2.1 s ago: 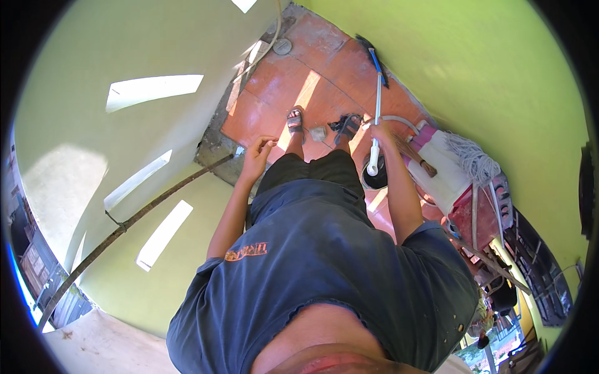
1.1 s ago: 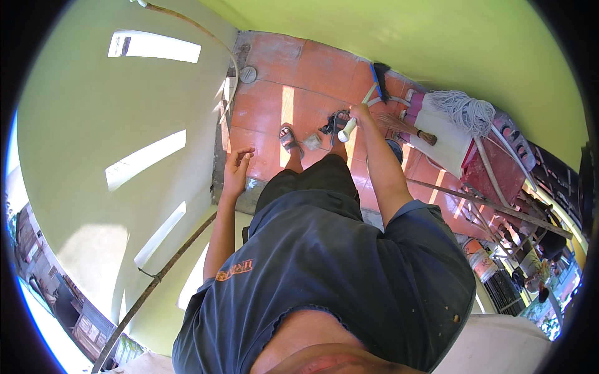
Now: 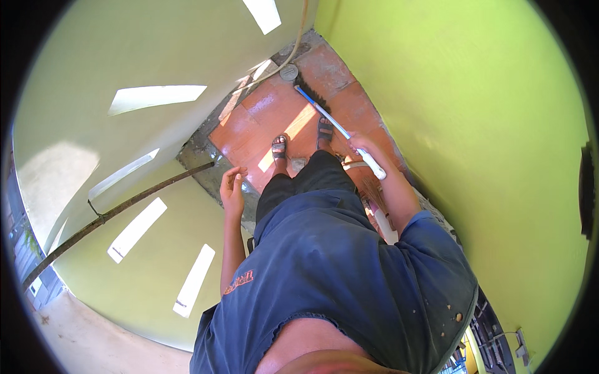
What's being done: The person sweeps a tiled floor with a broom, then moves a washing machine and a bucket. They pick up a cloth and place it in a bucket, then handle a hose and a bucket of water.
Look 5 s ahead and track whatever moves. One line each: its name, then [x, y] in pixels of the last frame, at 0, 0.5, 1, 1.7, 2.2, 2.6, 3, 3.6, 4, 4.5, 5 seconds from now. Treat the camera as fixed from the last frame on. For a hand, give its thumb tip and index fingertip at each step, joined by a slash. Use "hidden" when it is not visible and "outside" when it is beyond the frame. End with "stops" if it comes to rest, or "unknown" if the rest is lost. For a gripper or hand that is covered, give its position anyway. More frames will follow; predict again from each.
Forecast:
blue and white broom with black bristles: [332, 122] [344, 76] [357, 86] [354, 132] [333, 153] [340, 156] [366, 188] [338, 180] [365, 186] [264, 178] [325, 177]
left hand: [239, 171]/[240, 164] [275, 174]/[275, 167] [280, 176]/[281, 169] [236, 194]/[238, 189] [231, 203]/[235, 198] [246, 193]/[250, 189] [270, 180]/[274, 177] [257, 182]/[262, 180] [233, 190]/[237, 186] [240, 205]/[243, 201] [234, 206]/[237, 201]
right hand: [347, 142]/[342, 133] [350, 97]/[348, 93] [359, 106]/[358, 100] [353, 157]/[357, 142] [336, 184]/[339, 170] [337, 179]/[341, 165] [350, 213]/[353, 206] [331, 197]/[330, 196] [351, 197]/[352, 193] [274, 191]/[271, 188] [317, 205]/[318, 198]

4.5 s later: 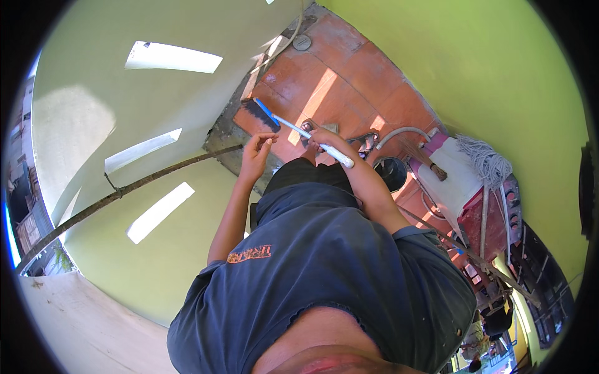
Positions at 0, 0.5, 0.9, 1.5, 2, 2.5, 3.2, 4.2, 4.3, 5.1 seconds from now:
blue and white broom with black bristles: [296, 129] [349, 120] [300, 154] [367, 248] [377, 293] [395, 292] [428, 302] [465, 310] [468, 307] [460, 284]
left hand: [269, 141]/[273, 136] [263, 145]/[266, 141] [265, 124]/[270, 119] [325, 173]/[330, 172] [376, 222]/[380, 220] [412, 204]/[416, 202] [444, 259]/[445, 258] [481, 288]/[481, 288] [482, 288]/[482, 288] [474, 286]/[476, 285]
right hand: [308, 141]/[305, 140] [358, 149]/[357, 142] [309, 163]/[306, 158] [358, 278]/[362, 262] [375, 297]/[375, 297] [390, 298]/[389, 295] [420, 308]/[421, 301] [462, 301]/[459, 301] [463, 298]/[461, 298] [457, 281]/[456, 278]

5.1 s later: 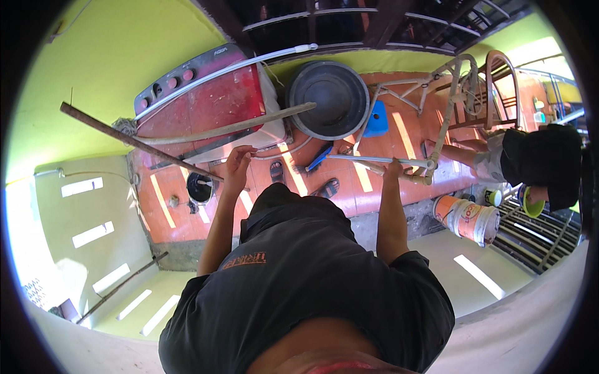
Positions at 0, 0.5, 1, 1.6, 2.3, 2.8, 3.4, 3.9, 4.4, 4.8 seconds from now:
long brown wooden pole: [140, 145] [140, 145] [145, 146] [116, 205] [120, 227] [121, 214] [126, 173] [163, 134] [237, 70] [350, 26]
string mop with pale handle: [215, 75] [215, 75] [215, 75] [215, 75] [215, 75] [222, 86] [249, 87] [411, 110] [489, 192] [496, 192]
grey hose length: [229, 128] [229, 128] [229, 128] [198, 158] [261, 164] stops
left hand: [248, 155]/[251, 149] [168, 164]/[167, 161] [158, 148]/[149, 149] [139, 193]/[137, 194] [140, 211]/[137, 210] [142, 199]/[139, 198] [149, 166]/[146, 162] [189, 139]/[188, 131] [264, 83]/[269, 69] outside
right hand: [392, 156]/[392, 156] [373, 137]/[382, 135] [228, 135]/[223, 121] [208, 160]/[203, 152] [209, 101]/[207, 89] [233, 88]/[237, 81] [300, 156]/[307, 155] [351, 209]/[348, 217] [413, 235]/[406, 239] [446, 226]/[439, 231]

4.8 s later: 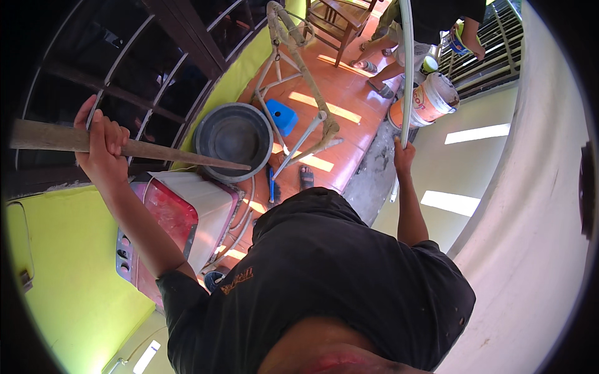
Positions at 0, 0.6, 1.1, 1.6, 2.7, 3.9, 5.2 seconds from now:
long brown wooden pole: [126, 147] [187, 63] [249, 58] [257, 53] [270, 41] [301, 30] outside
string mop with pale handle: [409, 65] [397, 41] [399, 42] [406, 41] [349, 77] [321, 105] [314, 120]
left hand: [99, 112]/[98, 97] [216, 50]/[214, 42] [287, 74]/[291, 63] [291, 72]/[294, 62] [285, 62]/[279, 50] [304, 61]/[290, 46] outside
right hand: [395, 138]/[395, 147] [389, 120]/[391, 130] [392, 123]/[393, 133] [385, 115]/[384, 124] [329, 85]/[329, 83] [322, 117]/[319, 105] [276, 196]/[274, 192]

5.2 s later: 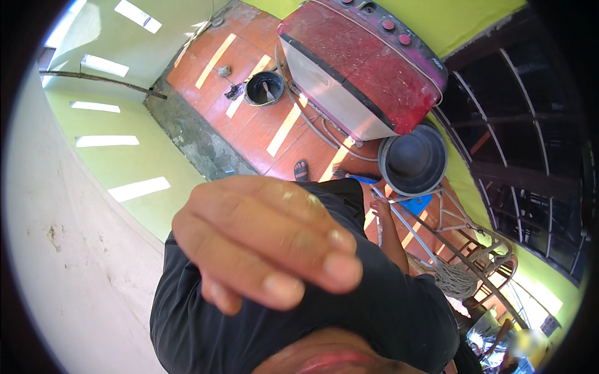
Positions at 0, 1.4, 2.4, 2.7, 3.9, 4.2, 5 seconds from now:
short brown stick broom: hidden outside [229, 8] [232, 27] [353, 145] [401, 176] [360, 214]
left hand: [244, 291]/[292, 282] [87, 26]/outside [160, 73]/[176, 76] [157, 74]/[173, 77] [252, 47]/[262, 59] [285, 50]/[291, 64] [301, 58]/[308, 72]
right hand: [374, 201]/[374, 197] [302, 131]/[303, 131] [290, 59]/[294, 61] [273, 84]/[275, 85] [344, 175]/[343, 177] [392, 201]/[387, 201] [360, 234]/[356, 237]

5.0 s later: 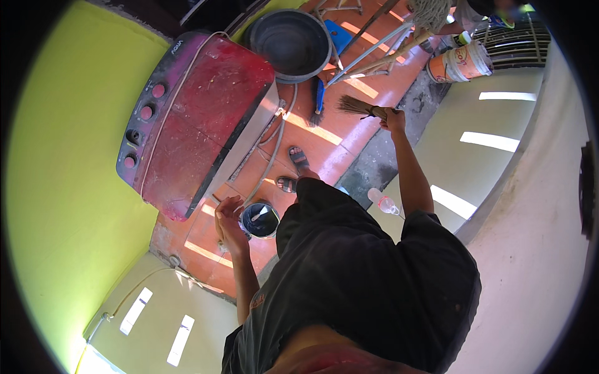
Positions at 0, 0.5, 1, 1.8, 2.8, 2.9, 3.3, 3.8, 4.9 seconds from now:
short brown stick broom: [365, 109] [381, 105] [373, 84] [372, 87] [372, 87] [372, 87] [372, 87] hidden hidden
red and white washing machine: [197, 126] [197, 126] [197, 126] [197, 126] [199, 126] [199, 123] [199, 122] [202, 121] [189, 151]
left hand: [216, 212]/[228, 197] [268, 164]/[273, 158] [309, 145]/[310, 146] [338, 118]/[336, 114] [190, 219]/[187, 221] [177, 215]/[177, 221] [165, 204]/[171, 207] [162, 204]/[166, 208] [230, 305]/[233, 296]
right hand: [386, 108]/[388, 111] [393, 99]/[396, 98] [380, 72]/[388, 72] [388, 99]/[398, 92] [245, 49]/[255, 47] [239, 55]/[249, 49] [238, 47]/[253, 49] [238, 46]/[255, 46] [195, 216]/[182, 207]

